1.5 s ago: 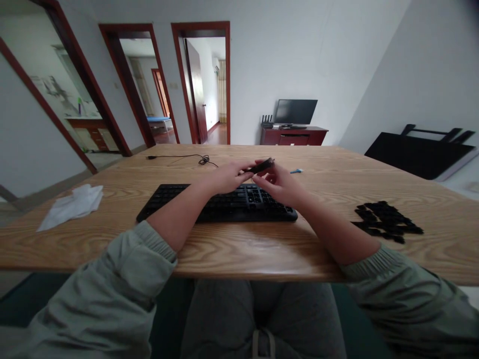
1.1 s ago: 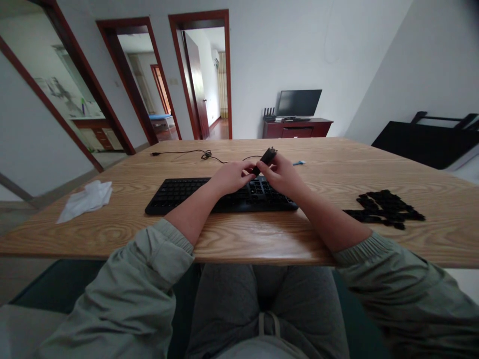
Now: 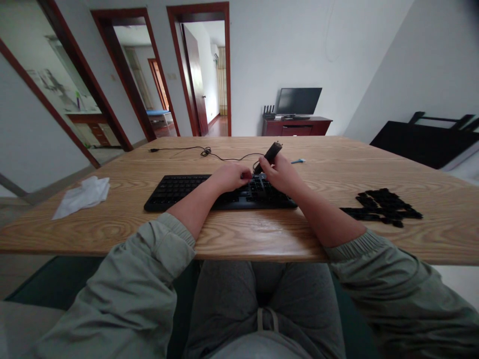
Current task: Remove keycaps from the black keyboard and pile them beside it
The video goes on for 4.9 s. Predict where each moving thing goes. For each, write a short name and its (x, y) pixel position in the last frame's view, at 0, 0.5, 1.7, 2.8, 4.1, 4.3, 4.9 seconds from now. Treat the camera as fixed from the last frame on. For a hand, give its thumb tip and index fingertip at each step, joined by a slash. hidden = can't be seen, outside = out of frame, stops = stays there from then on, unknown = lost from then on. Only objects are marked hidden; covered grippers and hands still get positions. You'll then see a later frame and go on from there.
black keycap puller: (269, 157) (273, 159) (266, 156) (268, 156) (272, 158) (272, 159) (277, 167)
right hand: (260, 159)/(264, 166) (262, 161)/(266, 168) (254, 159)/(258, 163) (252, 169)/(254, 169) (251, 159)/(252, 169) (251, 158)/(252, 169) (255, 171)/(256, 174)

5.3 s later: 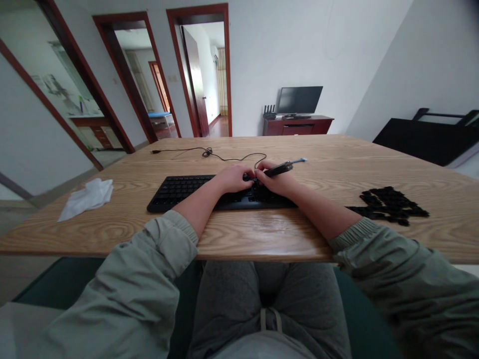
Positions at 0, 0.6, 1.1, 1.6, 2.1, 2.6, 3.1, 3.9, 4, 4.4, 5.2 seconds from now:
black keycap puller: (277, 171) (268, 156) (263, 150) (262, 160) (273, 168) (285, 171) (283, 165) (266, 154) stops
right hand: (255, 172)/(257, 176) (251, 162)/(254, 168) (248, 155)/(253, 157) (262, 138)/(258, 158) (275, 168)/(269, 167) (278, 182)/(270, 176) (274, 175)/(268, 169) (257, 142)/(261, 153) (258, 142)/(261, 153) (260, 142)/(264, 154) (263, 143)/(266, 152)

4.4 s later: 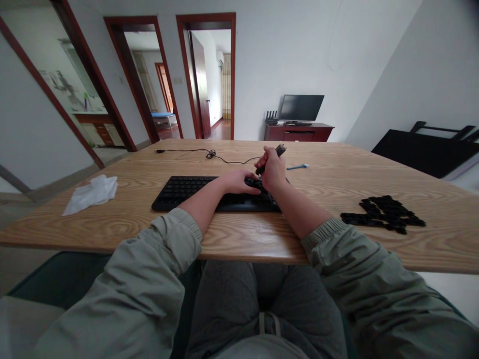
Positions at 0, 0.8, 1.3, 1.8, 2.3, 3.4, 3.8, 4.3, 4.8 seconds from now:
black keycap puller: (271, 160) (272, 159) (274, 160) (276, 157) (280, 158) (265, 160) (266, 161) (263, 156) (289, 147)
left hand: (260, 194)/(260, 183) (258, 187)/(257, 184) (258, 188)/(258, 183) (253, 178)/(256, 176) (255, 186)/(258, 178) (247, 173)/(246, 159) (258, 188)/(256, 186) (259, 188)/(254, 187) (259, 170)/(256, 165)
right hand: (265, 147)/(268, 158) (268, 147)/(271, 157) (270, 145)/(272, 153) (270, 147)/(273, 155) (273, 157)/(278, 154) (265, 150)/(267, 157) (264, 149)/(265, 157) (264, 141)/(263, 153) (273, 152)/(281, 153)

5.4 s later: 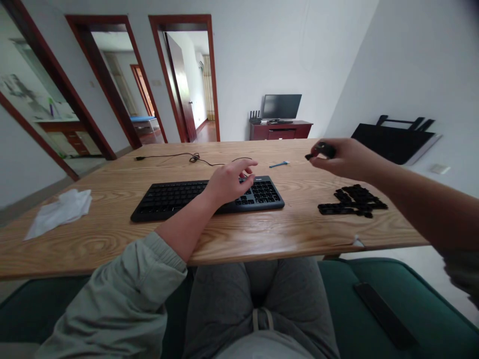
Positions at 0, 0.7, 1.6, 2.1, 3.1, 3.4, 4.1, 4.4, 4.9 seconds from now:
black keycap puller: (325, 150) (323, 176) (328, 179) (323, 164) (288, 155) (275, 150) (265, 159) stops
black wired keyboard: (211, 198) (211, 198) (211, 198) (211, 198) (212, 199) (221, 200) stops
left hand: (251, 178)/(258, 166) (233, 167)/(236, 160) (234, 168)/(236, 164) (212, 164)/(213, 162) (175, 176)/(175, 185) (179, 178)/(181, 186) (232, 175)/(231, 174) (256, 184)/(255, 185) (253, 185)/(254, 187)
right hand: (310, 162)/(313, 159) (320, 184)/(321, 179) (330, 189)/(333, 190) (319, 170)/(323, 171) (276, 145)/(279, 149) (271, 138)/(275, 139) (259, 151)/(262, 152) (264, 150)/(266, 151) (265, 153)/(267, 153)

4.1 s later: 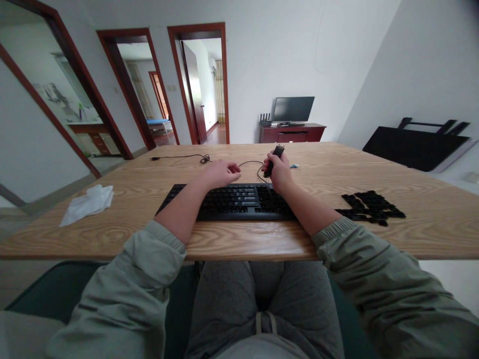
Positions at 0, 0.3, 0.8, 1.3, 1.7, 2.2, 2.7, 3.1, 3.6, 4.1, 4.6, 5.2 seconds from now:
black keycap puller: (273, 162) (277, 160) (277, 163) (280, 163) (277, 166) (279, 166) (277, 164) (276, 167) (287, 168) (290, 170) (282, 164) (282, 168)
left hand: (240, 177)/(239, 175) (263, 186)/(262, 187) (261, 187)/(261, 188) (261, 186)/(262, 187) (261, 189)/(263, 190) (260, 183)/(263, 184) (258, 183)/(262, 184) (264, 188)/(263, 186) (261, 188)/(263, 186) (259, 187)/(262, 186) (264, 188)/(264, 187) (259, 189)/(265, 186)
right hand: (268, 154)/(271, 155) (273, 153)/(275, 154) (273, 156)/(275, 156) (275, 159)/(279, 158) (271, 160)/(275, 166) (273, 157)/(276, 167) (269, 159)/(271, 164) (261, 173)/(264, 176) (268, 179)/(270, 182) (269, 181)/(270, 184) (264, 175)/(265, 179) (278, 154)/(280, 163)

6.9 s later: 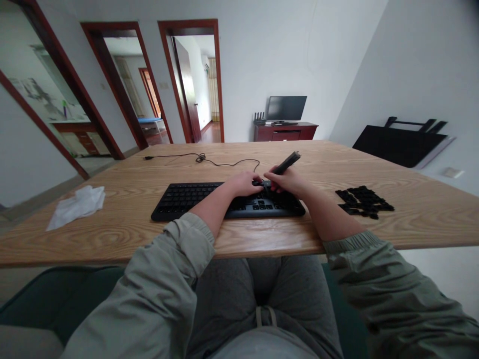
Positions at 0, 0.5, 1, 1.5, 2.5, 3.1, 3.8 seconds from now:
black keycap puller: (285, 165) (280, 163) (280, 162) (286, 158) (282, 158) (250, 155) (250, 157)
black keycap: hidden hidden hidden hidden hidden (275, 183) (294, 177)
left hand: (262, 189)/(261, 184) (254, 187)/(259, 178) (260, 187)/(261, 180) (261, 186)/(263, 179) (266, 171)/(263, 164) (237, 160)/(234, 158) (236, 161)/(233, 160)
right hand: (263, 176)/(267, 180) (264, 181)/(265, 180) (263, 177)/(264, 181) (264, 173)/(266, 179) (263, 168)/(258, 173) (278, 187)/(267, 184) (297, 180)/(291, 179)

